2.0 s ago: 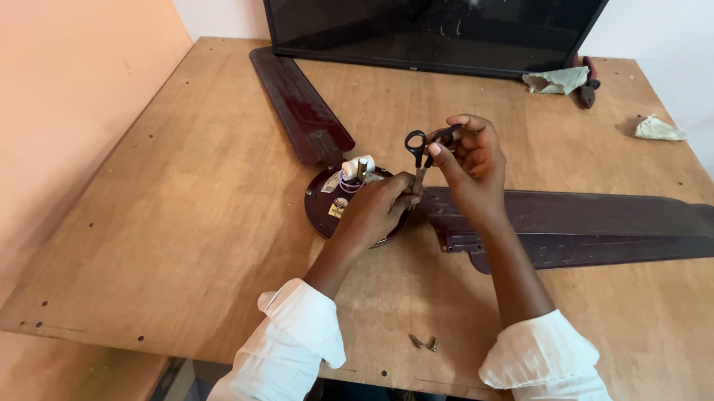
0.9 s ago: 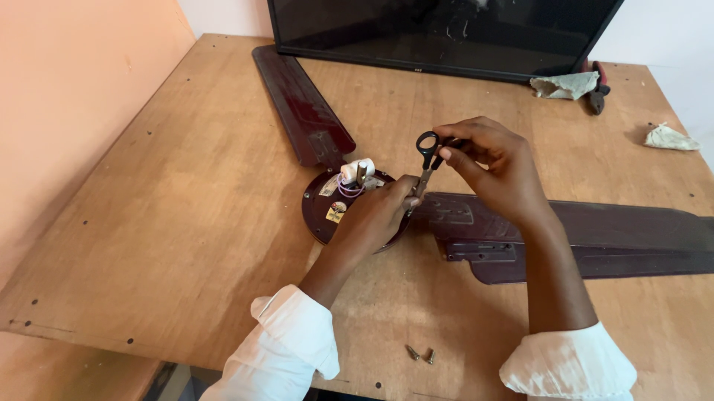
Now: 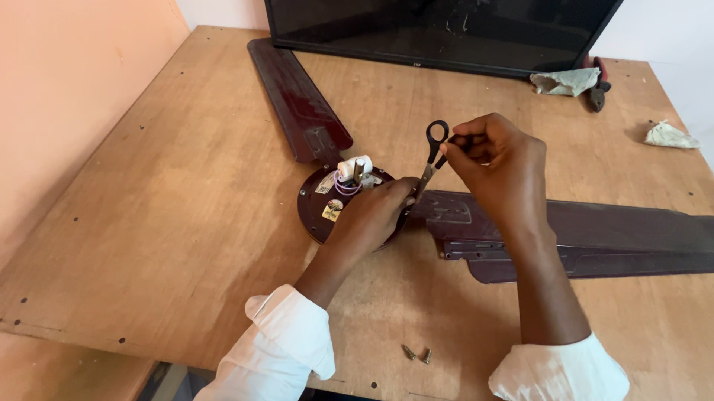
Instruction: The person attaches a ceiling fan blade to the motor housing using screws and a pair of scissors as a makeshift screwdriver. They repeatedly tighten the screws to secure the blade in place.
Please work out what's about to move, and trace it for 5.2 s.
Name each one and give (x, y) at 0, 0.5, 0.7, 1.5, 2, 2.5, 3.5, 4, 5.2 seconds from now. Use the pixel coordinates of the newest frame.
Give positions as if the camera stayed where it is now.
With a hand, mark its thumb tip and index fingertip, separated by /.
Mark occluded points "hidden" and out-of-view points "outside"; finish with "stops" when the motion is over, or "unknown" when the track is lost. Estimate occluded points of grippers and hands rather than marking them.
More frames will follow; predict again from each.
left hand: (410, 198)/(416, 184) (420, 202)/(416, 193) (418, 203)/(414, 195) (415, 206)/(414, 197) (409, 204)/(416, 194) (411, 204)/(417, 194) (402, 200)/(412, 194) (401, 201)/(414, 196) (395, 206)/(416, 196)
right hand: (449, 144)/(460, 133) (438, 147)/(457, 141) (442, 165)/(446, 145) (462, 169)/(451, 152) (461, 168)/(446, 151) (460, 169)/(451, 155) (472, 169)/(458, 158) (469, 169)/(456, 157) (450, 164)/(449, 145)

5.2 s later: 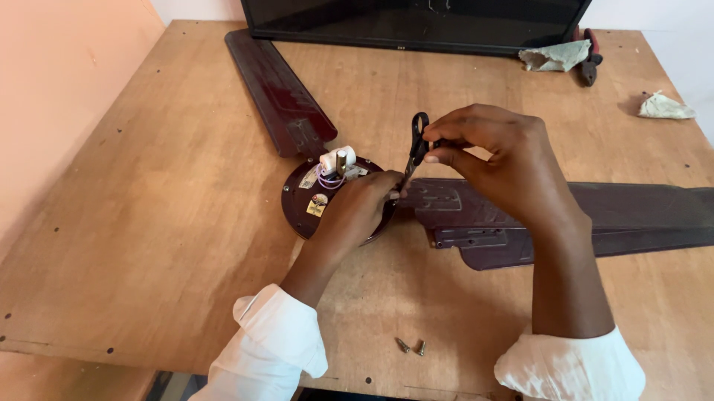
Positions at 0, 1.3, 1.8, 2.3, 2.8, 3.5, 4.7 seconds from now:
black-handled scissors: (414, 162) (404, 167) (399, 169) (411, 161) (412, 165) (411, 162) (417, 160)
left hand: (382, 195)/(402, 184) (399, 184)/(403, 176) (404, 177)/(402, 182) (390, 191)/(406, 173) stops
right hand: (432, 150)/(429, 129) (436, 146)/(431, 131) (426, 161)/(418, 148) (442, 149)/(436, 137) (444, 150)/(436, 136) (442, 150)/(435, 136) (442, 150)/(438, 125)

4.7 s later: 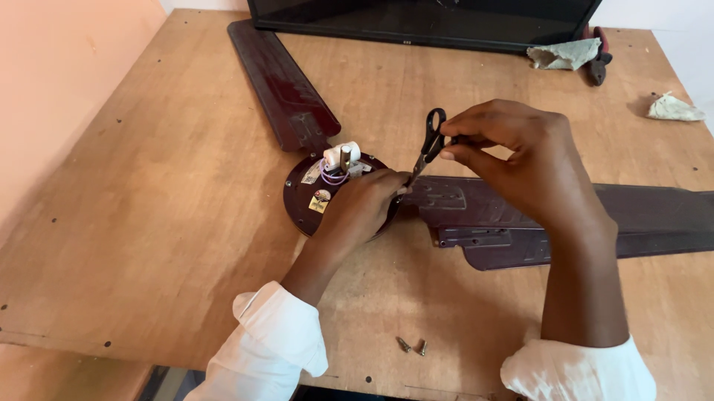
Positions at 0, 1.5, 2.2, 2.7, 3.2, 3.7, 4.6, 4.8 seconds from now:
left hand: (393, 190)/(408, 178) (401, 193)/(411, 184) (400, 194)/(412, 185) (403, 195)/(411, 182) (409, 193)/(410, 184) (406, 193)/(411, 186) (399, 192)/(410, 183) (399, 193)/(409, 185)
right hand: (451, 147)/(447, 122) (417, 145)/(432, 123) (456, 140)/(446, 117) (456, 134)/(447, 121) (459, 134)/(448, 123) (453, 133)/(448, 118) (436, 131)/(439, 101) (431, 137)/(432, 103)

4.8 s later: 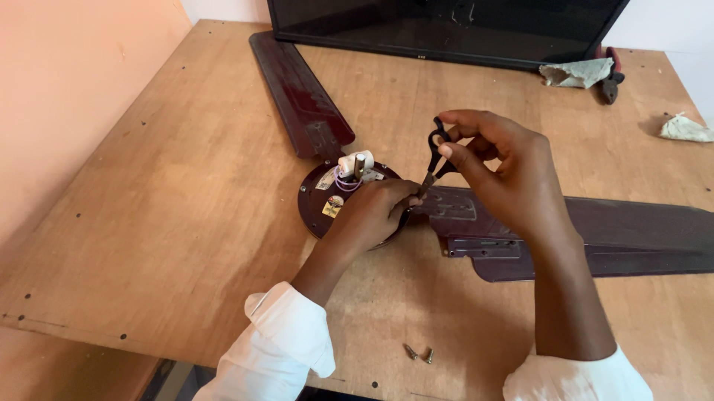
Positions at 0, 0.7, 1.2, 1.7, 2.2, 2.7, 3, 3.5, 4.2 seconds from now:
right hand: (445, 148)/(447, 116) (443, 155)/(435, 140) (471, 150)/(464, 133) (456, 151)/(450, 138) (461, 148)/(457, 134) (449, 150)/(440, 131) (440, 142)/(436, 128) (443, 138)/(440, 124) (447, 140)/(446, 127)

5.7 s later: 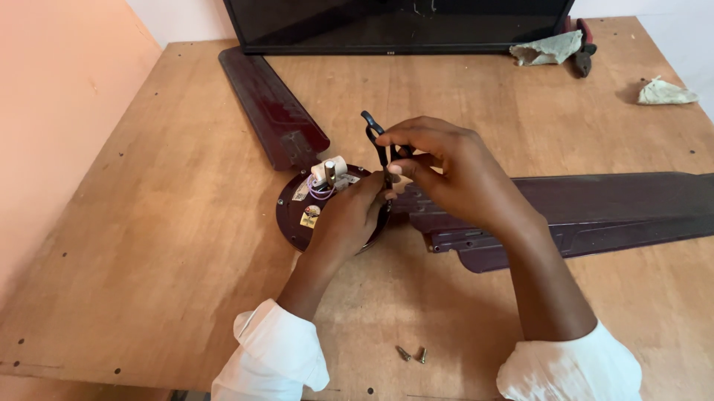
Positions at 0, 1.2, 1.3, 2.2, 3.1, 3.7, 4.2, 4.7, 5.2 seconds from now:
black-handled scissors: (387, 167) (388, 163) (385, 165) (390, 158) (395, 164) (398, 166) (400, 167) (409, 173) (404, 164)
right hand: (401, 166)/(383, 138) (398, 146)/(394, 117) (395, 147)/(393, 117) (398, 140)/(397, 112) (411, 148)/(403, 124) (383, 156)/(404, 130) (379, 157)/(405, 129) (398, 151)/(416, 142) (422, 138)/(406, 130)

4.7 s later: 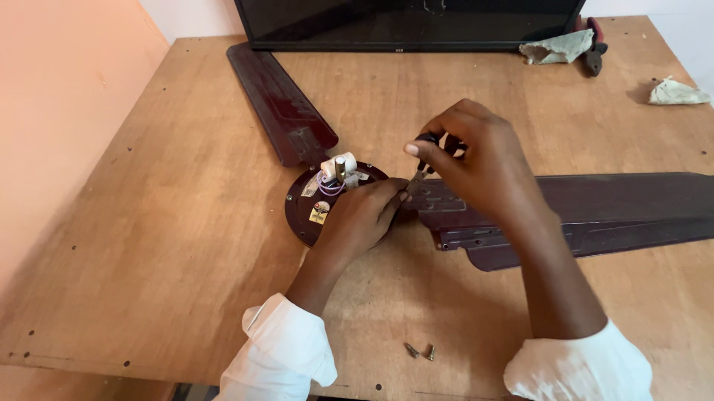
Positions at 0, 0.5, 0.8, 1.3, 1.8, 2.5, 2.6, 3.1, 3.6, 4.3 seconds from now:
black-handled scissors: (422, 170) (416, 161) (417, 161) (422, 158) (422, 160) (416, 167) (415, 170) (414, 170) (410, 170) (408, 165)
right hand: (411, 149)/(429, 140) (435, 136)/(420, 127) (433, 133)/(423, 125) (434, 124)/(426, 113) (425, 124)/(434, 109) (419, 143)/(409, 126) (418, 153)/(406, 130) (412, 151)/(403, 133) (407, 150)/(399, 132) (411, 144)/(396, 111)

